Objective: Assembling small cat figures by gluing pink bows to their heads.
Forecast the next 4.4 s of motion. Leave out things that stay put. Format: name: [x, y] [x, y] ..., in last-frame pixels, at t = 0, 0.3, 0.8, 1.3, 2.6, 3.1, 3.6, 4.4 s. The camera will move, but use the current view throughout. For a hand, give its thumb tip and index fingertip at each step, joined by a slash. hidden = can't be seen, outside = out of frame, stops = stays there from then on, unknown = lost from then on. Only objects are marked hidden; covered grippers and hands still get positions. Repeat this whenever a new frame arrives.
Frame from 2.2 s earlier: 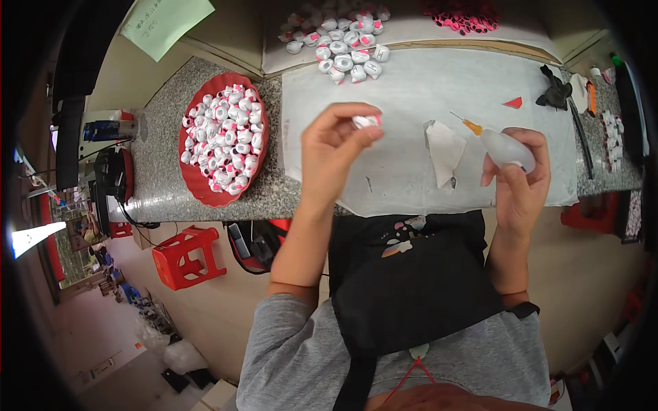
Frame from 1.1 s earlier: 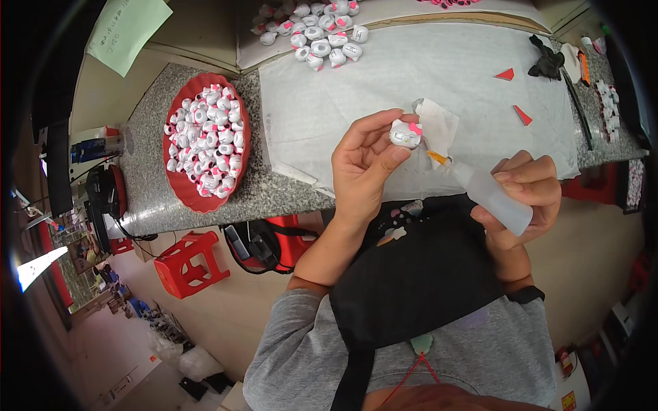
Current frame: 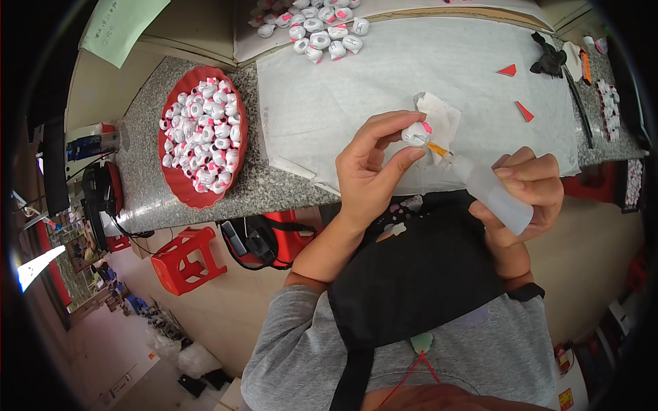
translucent glue bottle with orange nozzle: [497, 197] [496, 193] [481, 63] outside [462, 151] [468, 155] [469, 155] [463, 154]
white cat head figure: [416, 134] [412, 129] [329, 107] [340, 111] [424, 148] [430, 157] [430, 150] [423, 150]
left hand: [419, 153]/[410, 115] [415, 149]/[407, 114] [339, 122]/[317, 92] [348, 125]/[326, 93] [417, 163]/[419, 135] [421, 168]/[425, 148] [423, 165]/[423, 137] [418, 164]/[416, 138]
right hand: [466, 207]/[511, 187] [464, 206]/[508, 185] [473, 70]/[478, 49] outside [427, 165]/[425, 128] [432, 169]/[430, 141] [437, 165]/[431, 134] [433, 163]/[424, 134]

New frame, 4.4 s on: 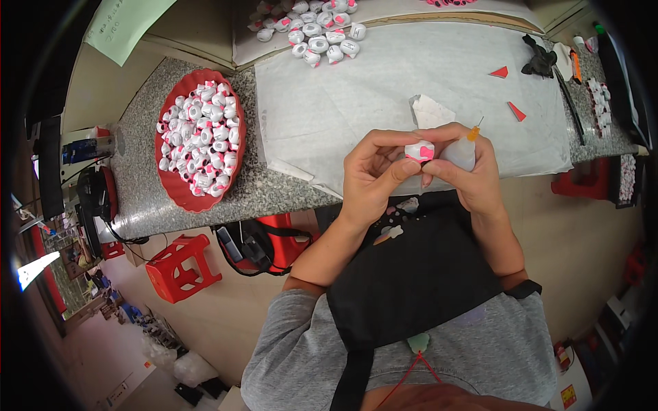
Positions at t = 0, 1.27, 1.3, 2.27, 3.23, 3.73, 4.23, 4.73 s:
translucent glue bottle with orange nozzle: [459, 154] [482, 121] [485, 118] [490, 191] [485, 192] [483, 193] [502, 144] outside
white cat head figure: hidden [330, 58] [336, 65] [400, 132] [402, 134] [406, 138] [369, 119] [353, 112]
left hand: [416, 164]/[413, 140] [335, 69]/[332, 49] [345, 77]/[340, 57] [403, 149]/[388, 113] [405, 152]/[393, 115] [409, 156]/[403, 121] [376, 137]/[361, 99] [359, 127]/[341, 95]
right hand: [429, 163]/[421, 136] [483, 135]/[474, 103] [486, 134]/[478, 101] [452, 204]/[501, 178] unknown

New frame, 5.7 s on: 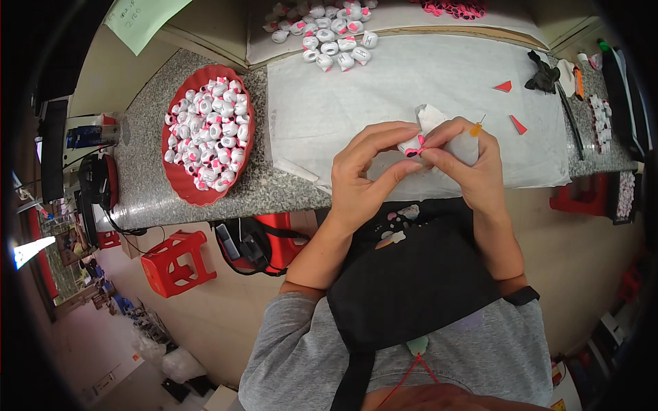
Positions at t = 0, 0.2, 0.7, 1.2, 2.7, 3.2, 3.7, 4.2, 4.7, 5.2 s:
translucent glue bottle with orange nozzle: [463, 148] [459, 151] [449, 153] [454, 153] [475, 139] [516, 136] [489, 198] stops
white cat head figure: [345, 62] [345, 62] [345, 62] [345, 62] hidden [395, 111] [401, 136] stops
left hand: [409, 161]/[410, 131] [406, 160]/[401, 129] [401, 167]/[404, 142] [407, 169]/[409, 144] [349, 68]/[349, 48] [399, 129]/[386, 98] [406, 153]/[388, 115] stops
right hand: [429, 155]/[432, 147] [420, 158]/[428, 148] [415, 169]/[414, 140] [420, 168]/[418, 144] [470, 145]/[468, 121] [515, 148]/[523, 124] [458, 212]/[500, 187] stops

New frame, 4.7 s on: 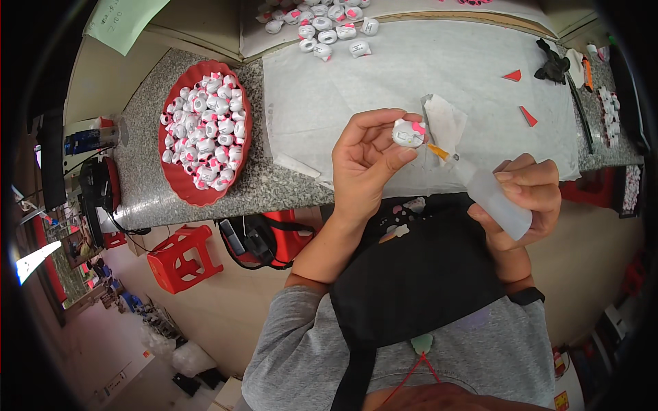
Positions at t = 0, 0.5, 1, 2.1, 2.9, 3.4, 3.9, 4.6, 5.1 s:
translucent glue bottle with orange nozzle: [497, 201] [499, 203] [490, 199] [467, 12] [489, 149] [483, 152] [475, 160] [470, 149] [424, 144]
white cat head figure: [408, 134] [409, 132] [411, 132] [357, 107] [427, 134] [432, 141] [437, 160] [425, 149] [322, 147]
small pink and black bow: hidden hidden hidden [433, 14] [431, 151] [425, 151] [431, 169] [426, 158] [337, 151]
left hand: [413, 152]/[395, 112] [414, 150]/[397, 110] [415, 152]/[403, 115] [370, 124]/[352, 92] [417, 148]/[418, 120] [425, 160]/[417, 125] [421, 172]/[427, 146] [420, 168]/[420, 137] [329, 148]/[315, 129]
right hand: [463, 210]/[509, 191] [466, 211]/[512, 192] [459, 208]/[502, 188] [448, 20]/[453, 13] [447, 154]/[453, 147] [445, 159]/[455, 136] [438, 173]/[439, 146] [438, 162]/[432, 133] [394, 156]/[385, 114]

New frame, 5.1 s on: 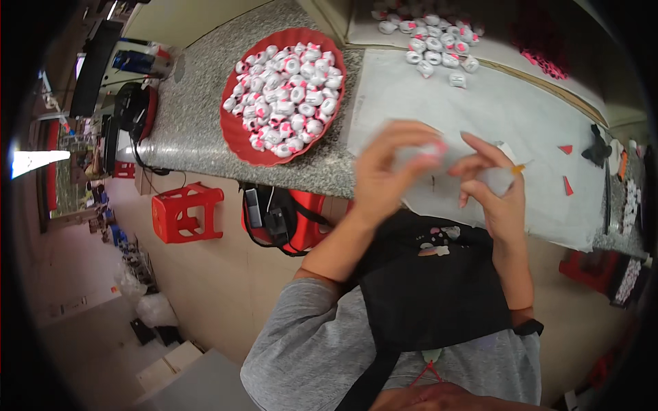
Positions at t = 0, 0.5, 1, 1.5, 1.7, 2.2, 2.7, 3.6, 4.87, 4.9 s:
translucent glue bottle with orange nozzle: [497, 181] [535, 187] [577, 194] [557, 240] [554, 240] [548, 238] [544, 239] [560, 177] [550, 95] [558, 101]
white cat head figure: [458, 80] [460, 76] [500, 151] [493, 164] [491, 165] [486, 164] [488, 166] [454, 133] [463, 140] [464, 141]
left hand: [424, 154]/[419, 134] [456, 87]/[467, 81] [493, 147]/[498, 139] [490, 179]/[489, 137] [487, 181]/[486, 138] [482, 178]/[481, 138] [487, 185]/[489, 142] [458, 150]/[454, 113] [466, 155]/[460, 115] [466, 155]/[460, 115]
right hand: [470, 182]/[473, 145] [532, 195]/[535, 168] [571, 199]/[579, 184] [538, 250]/[567, 231] [530, 252]/[562, 233] [520, 240]/[559, 230] [517, 247]/[554, 233] [549, 178]/[565, 166] [546, 99]/[545, 88] [547, 103]/[547, 93]

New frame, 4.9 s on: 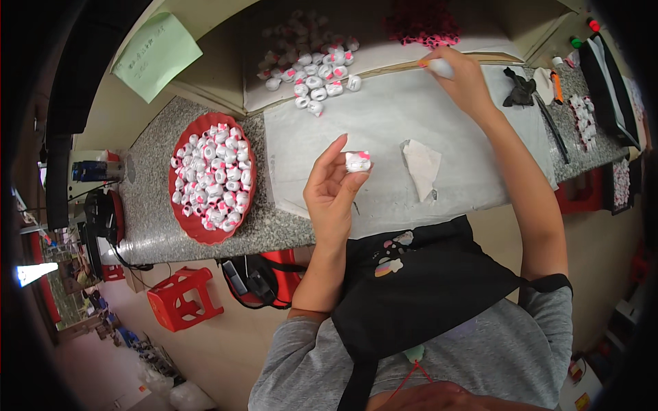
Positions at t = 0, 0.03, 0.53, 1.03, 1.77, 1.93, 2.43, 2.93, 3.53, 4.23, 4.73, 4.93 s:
translucent glue bottle with orange nozzle: [441, 68] [449, 69] [443, 161] [438, 172] [437, 186] [438, 187] [440, 183] [419, 177] [448, 171] [501, 172] [467, 227] [461, 226]
white cat head figure: [358, 161] [359, 161] [387, 168] [391, 176] [403, 192] [403, 193] [403, 187] [325, 180] hidden hidden hidden hidden
white cat head figure: [316, 108] [316, 108] [316, 108] [316, 108] [316, 108] [316, 108] [316, 108] [316, 108] [343, 130] [383, 164] [388, 181] [388, 181]
small pink and black bow: [421, 64] [423, 69] [396, 182] [393, 185] [403, 200] [404, 201] [402, 195] [327, 188] hidden hidden hidden hidden
left hand: [366, 173]/[347, 140] [367, 173]/[347, 141] [387, 179]/[380, 155] [392, 191]/[387, 166] [398, 201]/[396, 185] [396, 203]/[399, 185] [398, 202]/[395, 180] [320, 190]/[309, 176] [327, 109]/[314, 98] [389, 179]/[370, 148] [396, 196]/[372, 169] [395, 195]/[373, 169]
right hand: [439, 74]/[432, 65] [439, 78]/[434, 69] [412, 180]/[417, 173] [410, 184]/[415, 167] [407, 204]/[402, 181] [408, 203]/[404, 180] [411, 200]/[404, 177] [398, 191]/[384, 161] [437, 181]/[434, 138] [493, 185]/[507, 158] [437, 246]/[478, 216] [435, 242]/[473, 218]

